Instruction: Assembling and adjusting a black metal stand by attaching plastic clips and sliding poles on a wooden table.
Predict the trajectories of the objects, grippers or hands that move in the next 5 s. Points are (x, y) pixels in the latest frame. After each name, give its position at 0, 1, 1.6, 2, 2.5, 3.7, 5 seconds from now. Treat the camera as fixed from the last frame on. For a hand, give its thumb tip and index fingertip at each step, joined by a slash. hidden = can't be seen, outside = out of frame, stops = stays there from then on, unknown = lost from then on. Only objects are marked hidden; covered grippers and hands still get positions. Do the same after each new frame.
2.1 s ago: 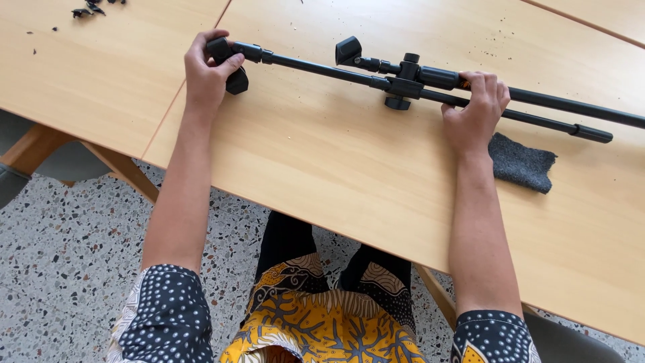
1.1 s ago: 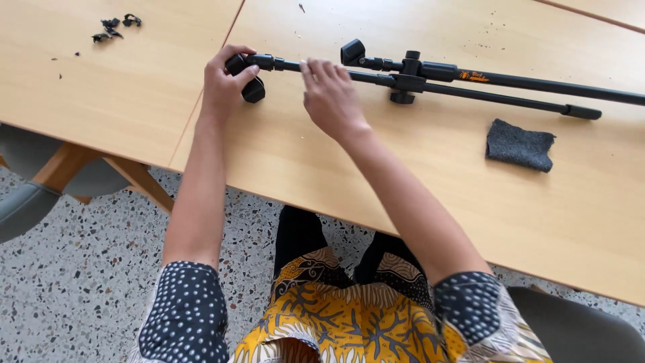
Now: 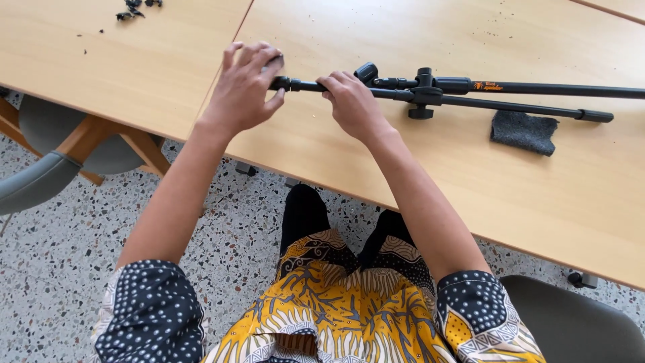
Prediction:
large black plastic spring clip: (270, 73) (265, 102) (266, 78) (263, 61) (259, 81) stops
left hand: (285, 92)/(282, 61) (273, 61)/(268, 43) (261, 53)/(240, 61) (272, 92)/(252, 47) (249, 83)/(269, 78) (244, 60)/(259, 53) (282, 77)/(274, 103)

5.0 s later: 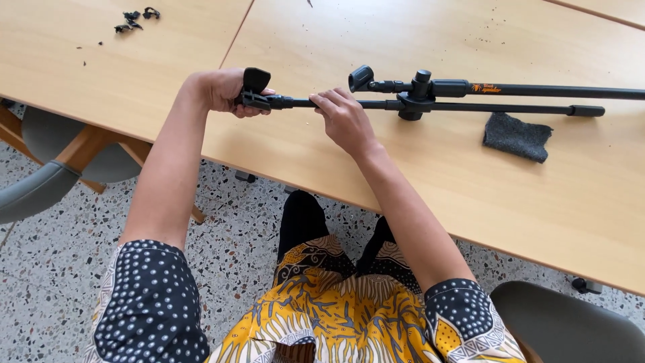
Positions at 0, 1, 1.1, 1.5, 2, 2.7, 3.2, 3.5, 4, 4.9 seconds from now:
black microphone boom stand: (417, 101) (419, 98) (419, 98) (419, 96) (413, 82) (416, 88) (415, 87) (416, 89) (418, 86) (421, 69)
large black plastic spring clip: (254, 89) (257, 95) (257, 95) (255, 86) (253, 55) (254, 59) (255, 56) (256, 62) (264, 68) (272, 49)
left hand: (276, 86)/(268, 111) (195, 67)/(222, 63) (216, 93)/(235, 80) (289, 91)/(285, 83) (282, 62)/(284, 66) (405, 108)/(410, 73) (408, 110)/(406, 77) (408, 114)/(406, 81) (414, 106)/(412, 75) (418, 66)/(423, 59)
right hand: (314, 106)/(310, 98) (318, 103)/(315, 93) (317, 102)/(315, 92) (330, 101)/(331, 86) (459, 91)/(468, 81) (442, 95)/(473, 103) (445, 93)/(479, 104) (450, 101)/(477, 99) (451, 97)/(473, 88) (425, 83)/(421, 98)

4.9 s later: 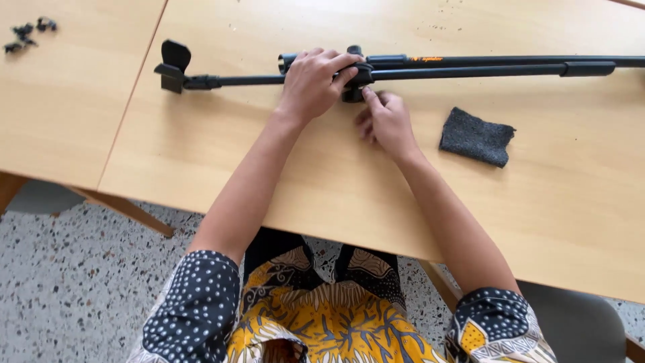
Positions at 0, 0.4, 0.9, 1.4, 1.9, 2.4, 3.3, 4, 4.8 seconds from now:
large black plastic spring clip: (173, 67) (173, 66) (173, 66) (173, 66) (173, 66) (173, 66) (172, 59) (176, 68) (188, 63)
left hand: (355, 70)/(361, 60) (355, 67)/(359, 56) (354, 69)/(359, 58) (355, 67)/(359, 56) (355, 66)/(359, 56) (355, 67)/(358, 57) (366, 83)/(363, 66) (367, 81)/(363, 67) (334, 53)/(332, 45)
right hand: (365, 89)/(364, 105) (368, 85)/(354, 93) (345, 91)/(345, 103) (373, 82)/(346, 91) (345, 87)/(335, 109) (351, 101)/(364, 104) (409, 89)/(406, 79) stops

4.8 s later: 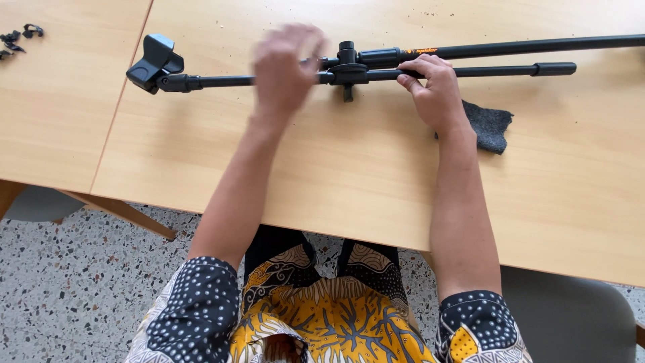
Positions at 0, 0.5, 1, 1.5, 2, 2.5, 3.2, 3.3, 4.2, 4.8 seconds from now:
left hand: (321, 44)/(319, 35) (286, 53)/(281, 57) (286, 46)/(282, 38) (287, 45)/(283, 35) (293, 47)/(286, 36) (288, 45)/(284, 34) (351, 69)/(349, 60) (351, 66)/(349, 58) stops
right hand: (399, 76)/(397, 70) (398, 78)/(397, 71) (398, 77)/(396, 68) (399, 75)/(396, 68) (398, 76)/(397, 67) (397, 75)/(398, 66) (398, 74)/(399, 65) (398, 74)/(399, 65) (339, 91)/(348, 99) (350, 85)/(346, 109)

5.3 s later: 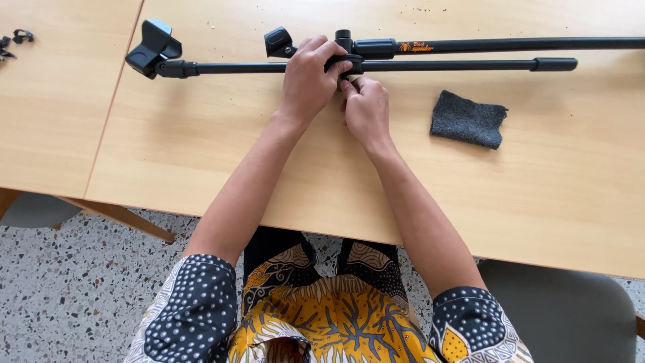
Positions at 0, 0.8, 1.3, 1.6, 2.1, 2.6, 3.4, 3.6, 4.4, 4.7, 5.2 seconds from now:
black microphone boom stand: (347, 63) (346, 60) (345, 61) (345, 60) (345, 61) (341, 64) (337, 65) (338, 65) (332, 65) (328, 70) (328, 72)
large black plastic spring clip: (152, 48) (165, 61) (152, 48) (160, 56) (156, 59) (135, 69) (144, 88) (144, 89) (141, 86) (149, 85) (135, 75)
left hand: (347, 62)/(341, 58) (343, 56)/(341, 50) (345, 55)/(342, 49) (345, 59)/(342, 50) (344, 58)/(339, 50) (334, 58)/(334, 58) (332, 63)/(328, 60) (333, 63)/(327, 60) (266, 39)/(263, 29) (158, 113)/(154, 73) (139, 96)/(132, 78)
right hand: (347, 83)/(341, 97) (348, 68)/(336, 103) (350, 71)/(337, 97) (352, 74)/(335, 90) (355, 74)/(326, 89) (348, 75)/(328, 93) (349, 80)/(330, 105) (346, 81)/(329, 108) (346, 75)/(332, 102) (355, 80)/(350, 89) (352, 89)/(349, 94)

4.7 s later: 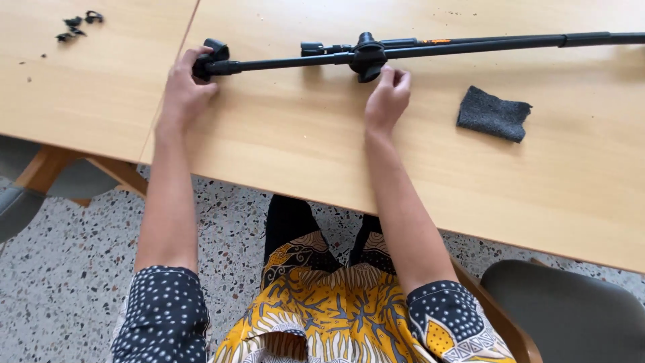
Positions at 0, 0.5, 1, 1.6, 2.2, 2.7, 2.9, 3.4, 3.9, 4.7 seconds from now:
black microphone boom stand: (368, 55) (368, 57) (369, 60) (368, 56) (369, 59) (330, 38) (330, 38) (326, 40) (330, 37) (329, 33)
large black plastic spring clip: (209, 59) (199, 49) (196, 37) (205, 58) (200, 45) (174, 28) (174, 28) (174, 28) (178, 23) (184, 3)
left hand: (210, 87)/(212, 51) (197, 70)/(194, 53) (189, 49)/(182, 40) (198, 48)/(188, 57) (194, 47)/(182, 46) (118, 39)/(101, 22) (282, 22)/(276, 2) (292, 16)/(293, 20) (284, 20)/(283, 6) (282, 28)/(286, 4)
right hand: (390, 67)/(384, 76) (387, 76)/(383, 80) (384, 73)/(380, 77) (384, 74)/(382, 79) (383, 73)/(380, 82) (387, 77)/(390, 76) (377, 76)/(381, 76) (374, 76)/(378, 75) (371, 74)/(374, 73) (370, 72)/(374, 70)

